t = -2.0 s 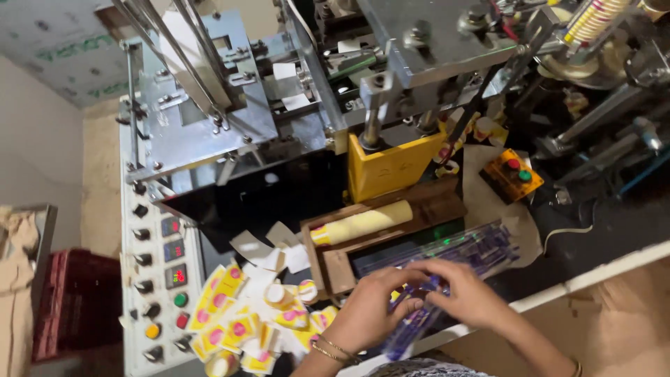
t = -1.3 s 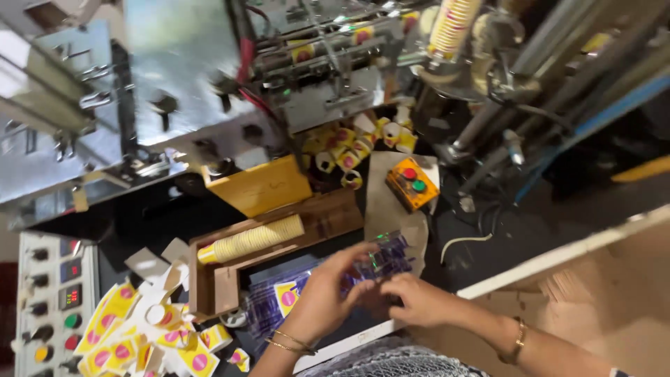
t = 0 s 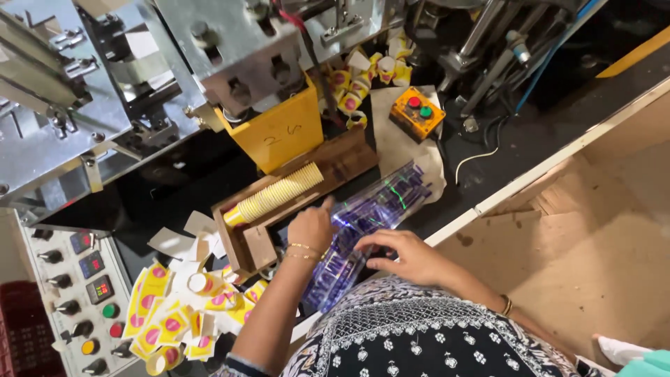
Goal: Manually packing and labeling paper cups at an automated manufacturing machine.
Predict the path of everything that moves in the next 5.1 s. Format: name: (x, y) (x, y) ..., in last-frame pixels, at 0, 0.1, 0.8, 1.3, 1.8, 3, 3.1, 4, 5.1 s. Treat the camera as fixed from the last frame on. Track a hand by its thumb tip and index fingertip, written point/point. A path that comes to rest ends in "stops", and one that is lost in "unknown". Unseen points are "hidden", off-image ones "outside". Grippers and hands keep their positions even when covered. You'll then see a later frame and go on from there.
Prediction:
long stack of yellow paper cups: (273, 195) (273, 195) (273, 195) (273, 195) (273, 195) (273, 195) (273, 195) (270, 179) (281, 184)
short stack of yellow paper cups: hidden hidden hidden hidden outside (349, 150) (343, 156) (333, 153) (338, 192)
clear plastic sleeve with purple print: (337, 267) (329, 275) (362, 207) (340, 243) (344, 242) (344, 242) (344, 242) (344, 242) (342, 251)
left hand: (333, 229)/(329, 207) (320, 205)/(328, 177) (359, 219)/(356, 175) outside outside (349, 162)/(367, 147) (347, 155)/(351, 144) (333, 173)/(320, 148) (332, 248)/(328, 242)
right hand: (369, 264)/(358, 246) (366, 274)/(354, 254) (380, 254)/(365, 237) (419, 229)/(412, 219) (447, 225)/(441, 214) (402, 184)/(403, 170) (383, 158)/(383, 138) (334, 163)/(343, 150) (360, 203)/(360, 181)

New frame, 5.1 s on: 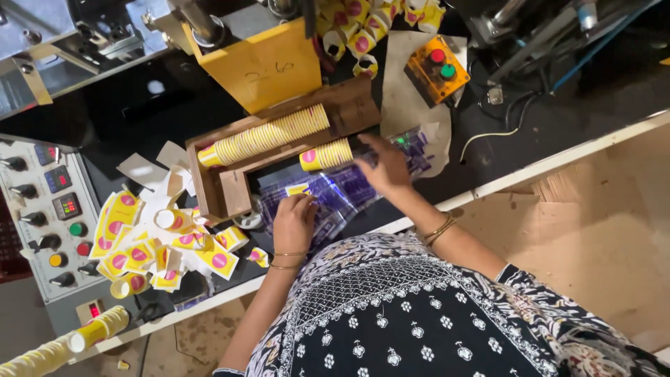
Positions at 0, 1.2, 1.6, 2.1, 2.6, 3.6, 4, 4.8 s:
clear plastic sleeve with purple print: (330, 204) (312, 159) (339, 199) (325, 207) (313, 205) (307, 211) (311, 206) (350, 196)
left hand: (315, 206)/(312, 199) (297, 191)/(288, 192) (321, 201)/(312, 189) (298, 209)/(286, 175) (269, 189)/(269, 188) (255, 180)/(268, 191) (293, 175)/(282, 175) (339, 193)/(338, 178)
right hand: (355, 162)/(360, 138) (371, 156)/(370, 149) (334, 246)/(347, 146) (342, 189)/(335, 182) (361, 191)/(356, 189) (357, 159)/(357, 159) (348, 165)/(349, 154) (350, 185)/(351, 172)

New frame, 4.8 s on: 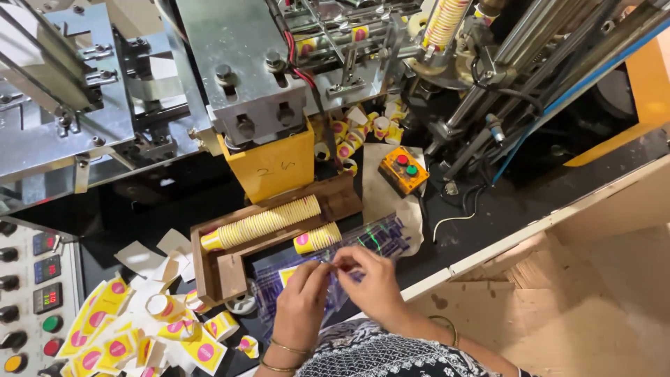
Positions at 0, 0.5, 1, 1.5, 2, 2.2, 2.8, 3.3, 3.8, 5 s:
long stack of yellow paper cups: (261, 223) (261, 223) (261, 223) (252, 228) (262, 220) (263, 225) (248, 283) (282, 329) outside outside
clear plastic sleeve with purple print: (333, 288) (333, 291) (401, 261) (420, 276) (363, 278) (345, 282) (310, 266) (348, 276) (386, 271) outside
clear plastic sleeve with purple print: hidden hidden (325, 292) (302, 312) stops
left hand: (327, 278)/(326, 264) (328, 274)/(321, 277) (338, 304)/(336, 298) (302, 232)/(310, 209) (232, 252)/(225, 229) (230, 259)/(213, 231) (230, 233)/(236, 208) (270, 223)/(288, 194) (356, 256)/(364, 213) outside
right hand: (337, 269)/(337, 258) (348, 277)/(344, 276) (421, 250)/(420, 245) (430, 262)/(421, 259) (330, 236)/(328, 234) (310, 241)/(308, 244) (339, 343)/(329, 347) (376, 236)/(377, 229) (382, 203)/(389, 205) outside

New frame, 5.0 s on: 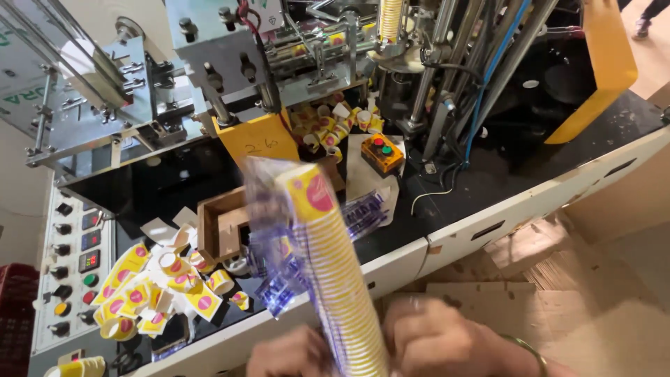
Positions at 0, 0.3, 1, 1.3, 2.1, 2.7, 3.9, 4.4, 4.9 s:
long stack of yellow paper cups: (335, 274) (310, 310) (279, 306) (277, 311) (327, 292) (288, 288) (311, 279) (243, 361) outside
clear plastic sleeve with purple print: (309, 257) (315, 302) (295, 310) (286, 315) (331, 300) (292, 291) (312, 285) (252, 362) outside
left hand: (319, 374)/outside (307, 353)/(297, 360) (287, 321)/(285, 289) (260, 317)/(256, 308) (306, 320)/(311, 322) (287, 294)/(280, 286) (295, 288)/(298, 282) (261, 376)/(238, 354) unknown
right hand: (394, 368)/(412, 360) outside/(372, 362) (323, 296)/(332, 295) (310, 297)/(322, 294) (294, 311)/(297, 308) (291, 306)/(297, 290) (327, 301)/(331, 297) (266, 350)/(263, 349) (266, 362)/(261, 352)

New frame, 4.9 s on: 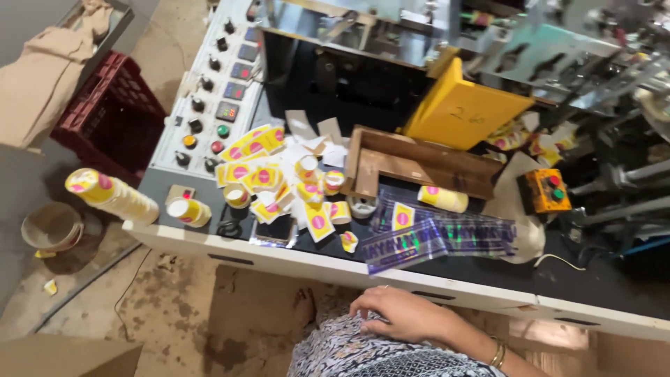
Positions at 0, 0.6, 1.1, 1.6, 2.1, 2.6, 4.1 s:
short stack of yellow paper cups: (443, 198) (443, 198) (443, 198) (440, 191) (421, 184) (378, 146) hidden
right hand: (362, 333)/(354, 317) (334, 316)/(321, 300) (348, 302)/(341, 282) (423, 311)/(426, 290) (448, 285)/(447, 269) (458, 275)/(455, 258) (477, 292)/(478, 273)

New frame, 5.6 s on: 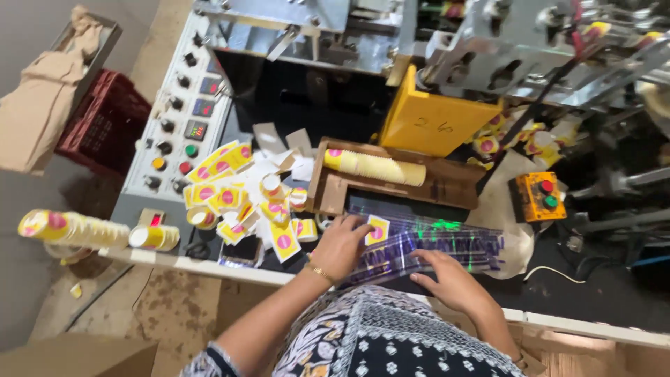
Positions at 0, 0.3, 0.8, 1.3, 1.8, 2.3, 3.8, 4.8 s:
clear plastic sleeve with purple print: (382, 260) (405, 253) (404, 245) (396, 253) (401, 251) (403, 232) hidden hidden
flat yellow paper label with pink circles: (377, 230) (381, 224) (393, 220) (390, 231) (388, 221) (386, 224) (429, 179) (414, 149)
left hand: (363, 248)/(373, 229) (380, 251)/(391, 235) (392, 234)/(400, 219) (393, 244)/(406, 225) (380, 277)/(398, 236) (381, 237)/(393, 226) (410, 181)/(414, 164) (390, 157)/(397, 151)
right hand: (413, 278)/(415, 254) (419, 239)/(424, 219) (418, 199)/(431, 190) (435, 232)/(444, 215) (415, 282)/(421, 240) (437, 255)/(435, 222) (426, 184)/(420, 184) (405, 171)/(418, 160)

